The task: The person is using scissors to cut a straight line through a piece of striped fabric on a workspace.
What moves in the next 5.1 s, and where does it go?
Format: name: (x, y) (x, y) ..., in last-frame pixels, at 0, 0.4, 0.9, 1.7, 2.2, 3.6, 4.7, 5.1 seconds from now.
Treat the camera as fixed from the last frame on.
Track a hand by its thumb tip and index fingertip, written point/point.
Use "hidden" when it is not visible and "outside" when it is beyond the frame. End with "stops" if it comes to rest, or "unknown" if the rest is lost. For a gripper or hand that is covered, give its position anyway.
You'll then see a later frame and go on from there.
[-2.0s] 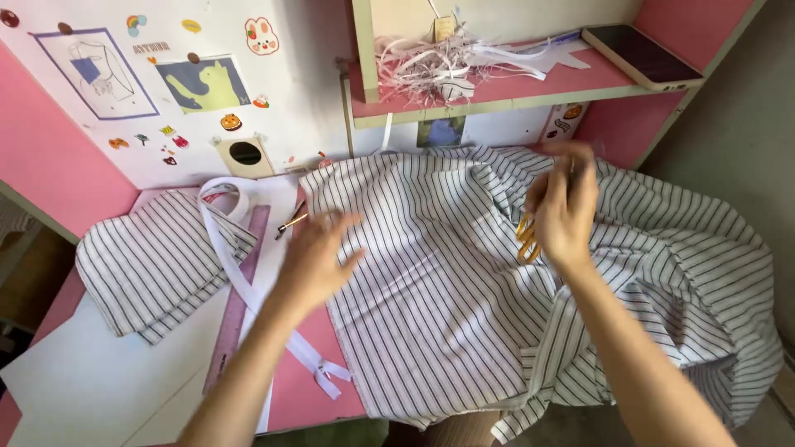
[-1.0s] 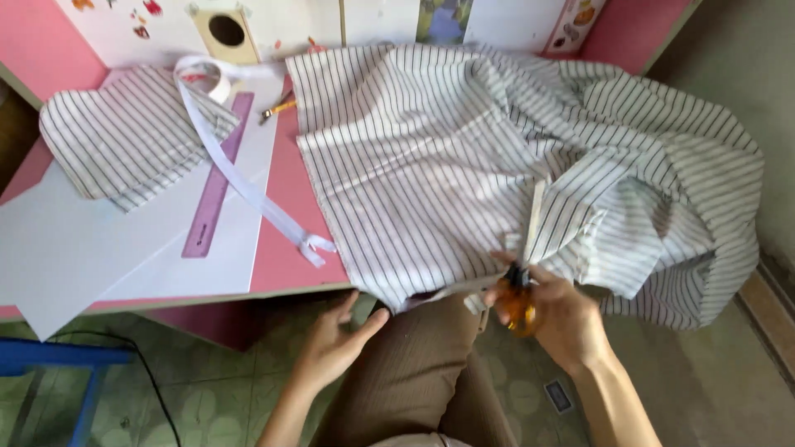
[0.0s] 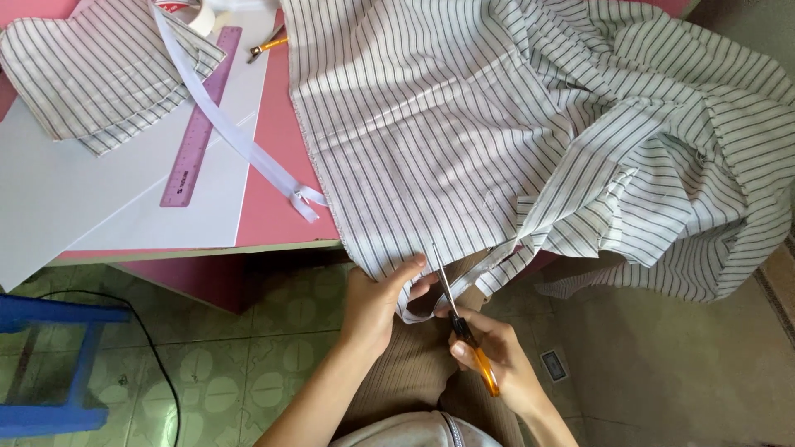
right hand: (451, 344)/(434, 316) (437, 339)/(429, 310) (435, 336)/(426, 312) (433, 340)/(427, 317) (433, 340)/(429, 319) (434, 335)/(429, 319) (430, 339)/(428, 321) (437, 346)/(435, 334)

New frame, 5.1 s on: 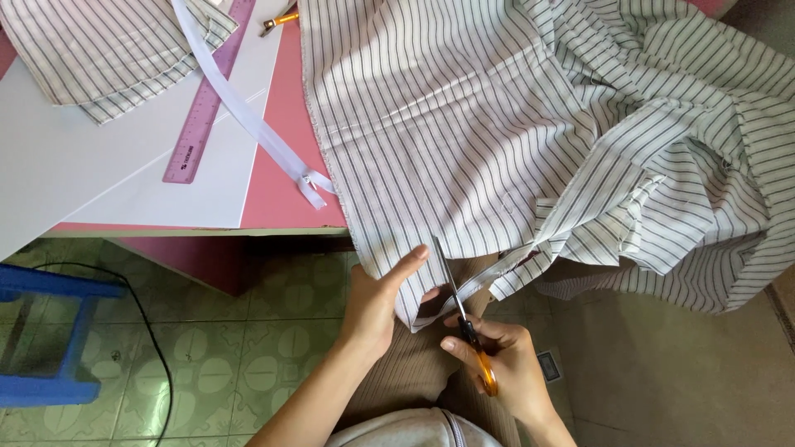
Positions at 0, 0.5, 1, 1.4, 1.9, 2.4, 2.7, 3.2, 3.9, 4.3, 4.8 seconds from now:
orange-handled scissors: (466, 325) (469, 327) (464, 317) (463, 317) (463, 321) (463, 321) (464, 321) (464, 322) (461, 306) stops
left hand: (426, 254)/(429, 257) (431, 254)/(419, 246) (433, 262)/(425, 257) (432, 261)/(421, 259) (432, 260)/(420, 262) (432, 260)/(421, 257) (434, 260)/(421, 258) (421, 247)/(420, 244) (430, 254)/(420, 246) (430, 254)/(420, 251) (430, 254)/(416, 246)
right hand: (444, 345)/(443, 332) (449, 342)/(442, 325) (443, 332)/(446, 336) (441, 334)/(439, 322) (441, 335)/(437, 323) (440, 336)/(438, 324) (441, 335)/(440, 327) (442, 339)/(442, 331) (438, 319)/(440, 324) stops

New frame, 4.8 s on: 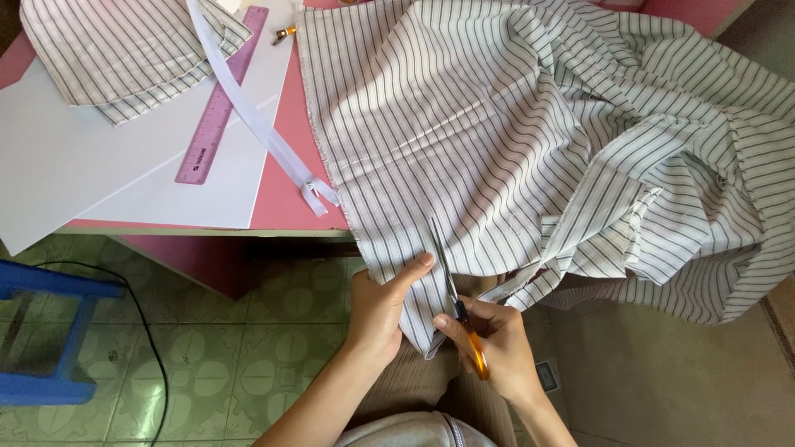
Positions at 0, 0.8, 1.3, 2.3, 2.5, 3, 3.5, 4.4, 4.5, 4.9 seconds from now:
orange-handled scissors: (458, 308) (461, 310) (461, 309) (468, 323) (464, 321) (455, 308) stops
left hand: (434, 258)/(420, 250) (434, 256)/(420, 257) (433, 256)/(423, 266) (427, 259)/(416, 246) (421, 269)/(414, 255) (423, 267)/(411, 252) stops
right hand: (437, 320)/(451, 344) (439, 322)/(448, 338) (438, 324)/(449, 339) (445, 338)/(451, 348) (443, 333)/(432, 322) (432, 321)/(427, 316) (429, 320)/(431, 324) (430, 322)/(434, 328) (429, 321)/(436, 331) (428, 320)/(427, 323)

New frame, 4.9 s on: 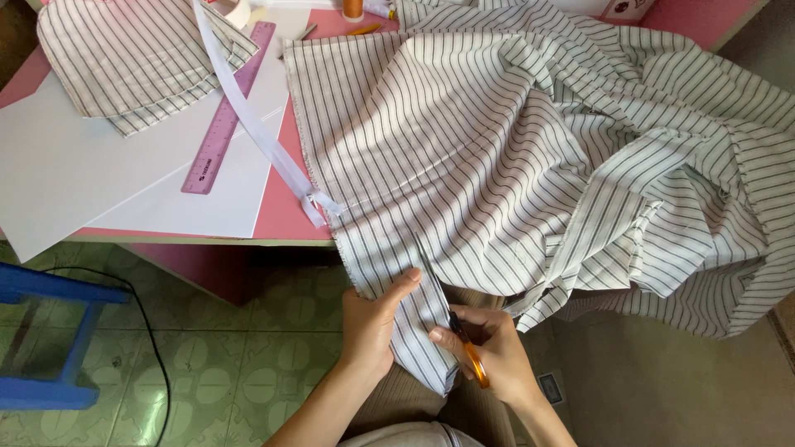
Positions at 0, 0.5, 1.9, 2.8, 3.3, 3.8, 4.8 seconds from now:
left hand: (420, 274)/(408, 265) (419, 274)/(409, 265) (408, 269)/(395, 252) (412, 263)/(404, 253) (417, 266)/(409, 259) (416, 268)/(405, 264) (415, 265)/(399, 262)
right hand: (428, 332)/(427, 335) (428, 334)/(430, 338) (434, 343)/(435, 334) (433, 335)/(425, 316) (424, 324)/(428, 330) (418, 319)/(415, 314) (422, 324)/(422, 330)

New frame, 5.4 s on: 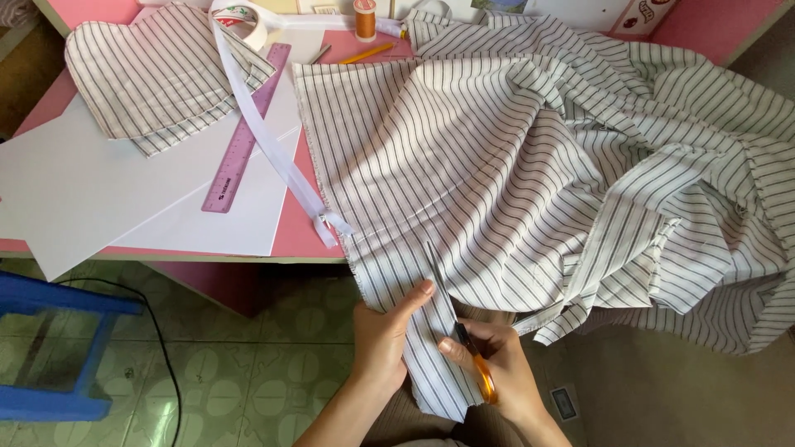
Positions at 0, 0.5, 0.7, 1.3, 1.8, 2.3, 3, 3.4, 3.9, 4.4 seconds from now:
orange-handled scissors: (461, 332) (460, 332) (461, 333) (459, 336) (473, 345) (459, 320) stops
left hand: (430, 284)/(417, 277) (430, 285)/(418, 279) (430, 285)/(417, 279) (429, 285)/(396, 292) (413, 263)/(400, 248) (424, 281)/(402, 266) (424, 283)/(397, 274) (425, 286)/(407, 276) (425, 285)/(411, 276) (422, 284)/(395, 274)
right hand: (436, 341)/(450, 364) (439, 348)/(432, 335) (436, 349)/(432, 343) (434, 352)/(428, 337) (456, 362)/(453, 338) (442, 334)/(464, 353) (435, 327)/(472, 352) (432, 329)/(453, 353) (434, 329)/(449, 350) (433, 330)/(457, 353)

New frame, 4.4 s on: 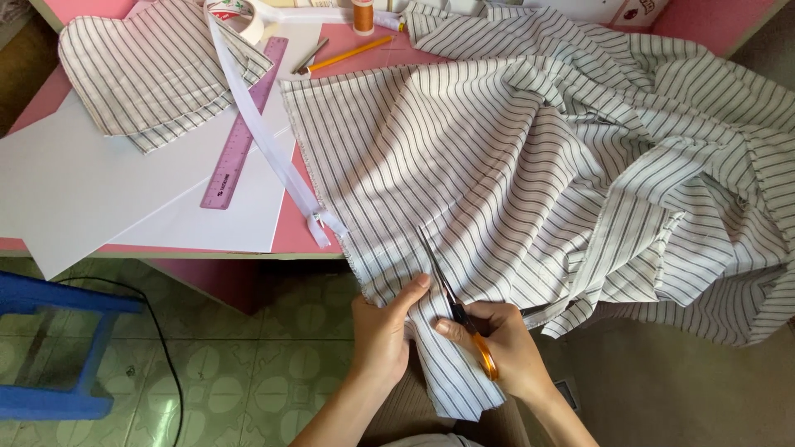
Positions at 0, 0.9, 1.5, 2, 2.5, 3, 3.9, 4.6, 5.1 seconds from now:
orange-handled scissors: (457, 313) (455, 311) (456, 313) (488, 326) (541, 312) (507, 305) (458, 294) (449, 291) (447, 291)
large striped fabric: (559, 181) (560, 182) (563, 183) (567, 186) (579, 191) (578, 190) (557, 185) (552, 179) (554, 178)
left hand: (424, 280)/(396, 269) (425, 281)/(405, 271) (429, 283)/(411, 273) (405, 242)/(400, 239) (407, 250)/(409, 246) (408, 251)/(397, 239) (409, 260)/(396, 257) (407, 255)/(401, 255) (407, 252)/(400, 252)
right hand: (435, 325)/(460, 347) (433, 322)/(466, 348) (431, 327)/(472, 350) (472, 341)/(468, 342) (546, 316)/(501, 263) (500, 320)/(455, 288) (438, 312)/(452, 314) (432, 309)/(436, 303) (431, 309)/(432, 305)

